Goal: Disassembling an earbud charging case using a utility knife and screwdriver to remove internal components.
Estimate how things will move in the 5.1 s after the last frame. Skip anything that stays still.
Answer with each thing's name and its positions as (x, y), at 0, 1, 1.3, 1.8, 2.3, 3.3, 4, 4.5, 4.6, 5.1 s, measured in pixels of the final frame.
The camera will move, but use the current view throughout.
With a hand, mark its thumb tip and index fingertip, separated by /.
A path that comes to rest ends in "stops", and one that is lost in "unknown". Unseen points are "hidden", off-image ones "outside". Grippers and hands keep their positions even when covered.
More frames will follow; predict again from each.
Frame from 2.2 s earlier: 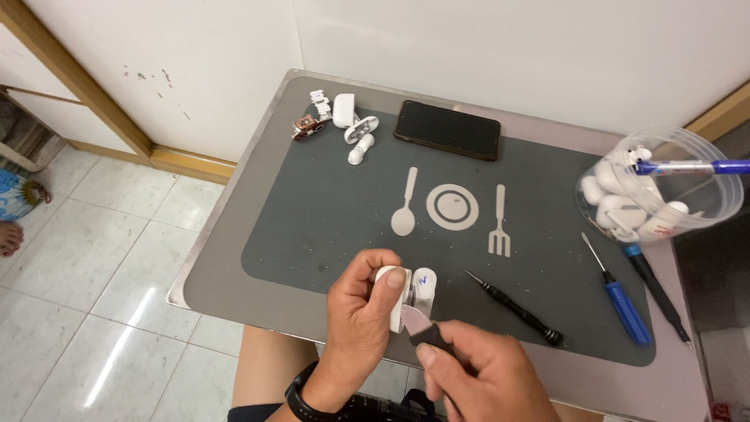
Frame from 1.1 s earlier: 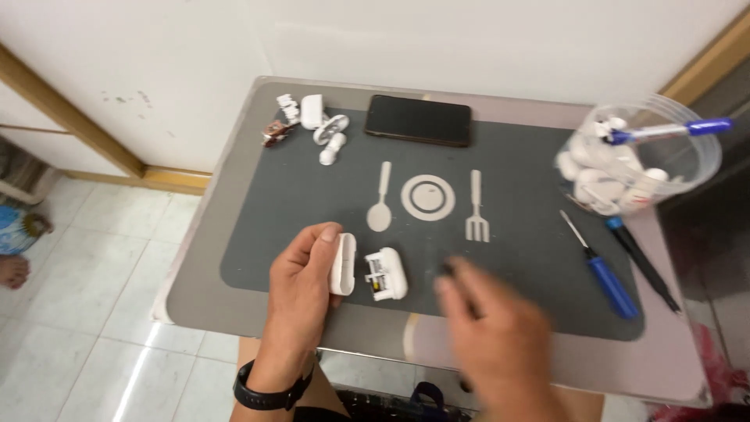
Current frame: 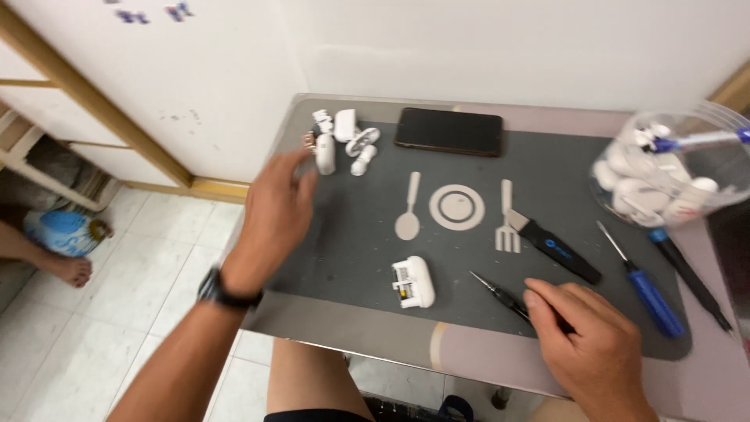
charging case inner battery assembly: (407, 284) (422, 301) (420, 298) (411, 288) (403, 278) (353, 271) (416, 271) stops
white charging case lid: (423, 281) (439, 292) (429, 294) (439, 283) (430, 295) (375, 202) (346, 160) stops
left hand: (312, 178)/(314, 158) (430, 320)/(427, 277) (410, 294)/(436, 283) (413, 290)/(432, 279) (409, 290)/(414, 283) (341, 267)/(362, 254) unknown
right hand: (538, 290)/(529, 287) (443, 319)/(438, 276) (436, 320)/(429, 280) (434, 306)/(436, 273) (426, 313)/(438, 323) (390, 215)/(404, 210) (640, 323)/(624, 312) (669, 325)/(661, 306) (672, 323)/(663, 306) (684, 321)/(681, 304)

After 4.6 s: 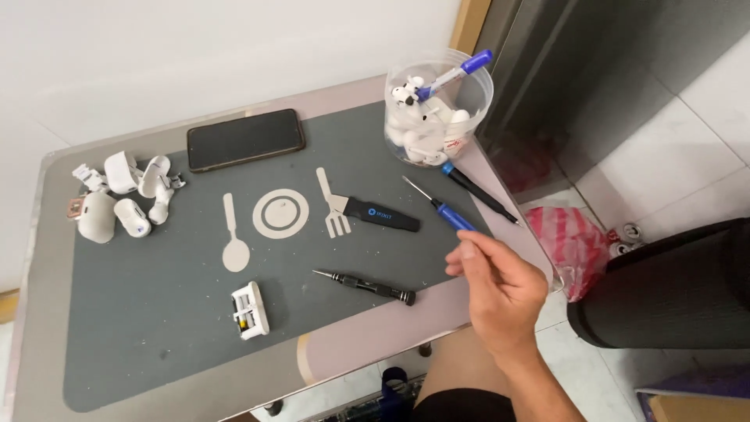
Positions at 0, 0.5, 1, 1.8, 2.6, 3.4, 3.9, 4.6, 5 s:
black-handled pry knife: (375, 212) (375, 212) (375, 212) (366, 309) (343, 317) (302, 351) (303, 351) (313, 361) (313, 360)
white charging case lid: (131, 217) (131, 217) (131, 217) (233, 352) (260, 360) (224, 347) (228, 346) (252, 335) (262, 341)
right hand: (467, 247)/(459, 235) (478, 239)/(473, 226) (405, 234)/(385, 207) (350, 329)/(352, 286) (319, 333)/(310, 309) (308, 362)/(308, 335) (308, 362)/(310, 334) (317, 371)/(326, 380) (312, 369)/(296, 374)

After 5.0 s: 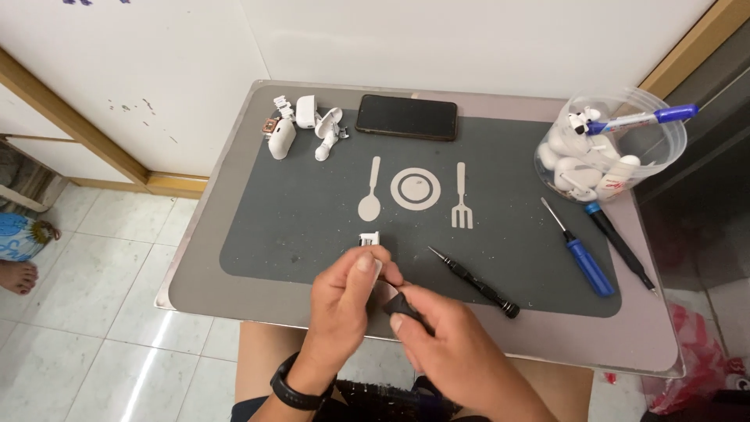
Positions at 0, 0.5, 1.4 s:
black-handled pry knife: (402, 311) (379, 296) (374, 347)
white charging case lid: (375, 272) (355, 275) (335, 282)
left hand: (367, 255)/(392, 276) (352, 244)/(367, 272) (341, 241)/(353, 264)
right hand: (397, 318)/(378, 317) (362, 291)/(369, 330) (346, 294)/(338, 322)

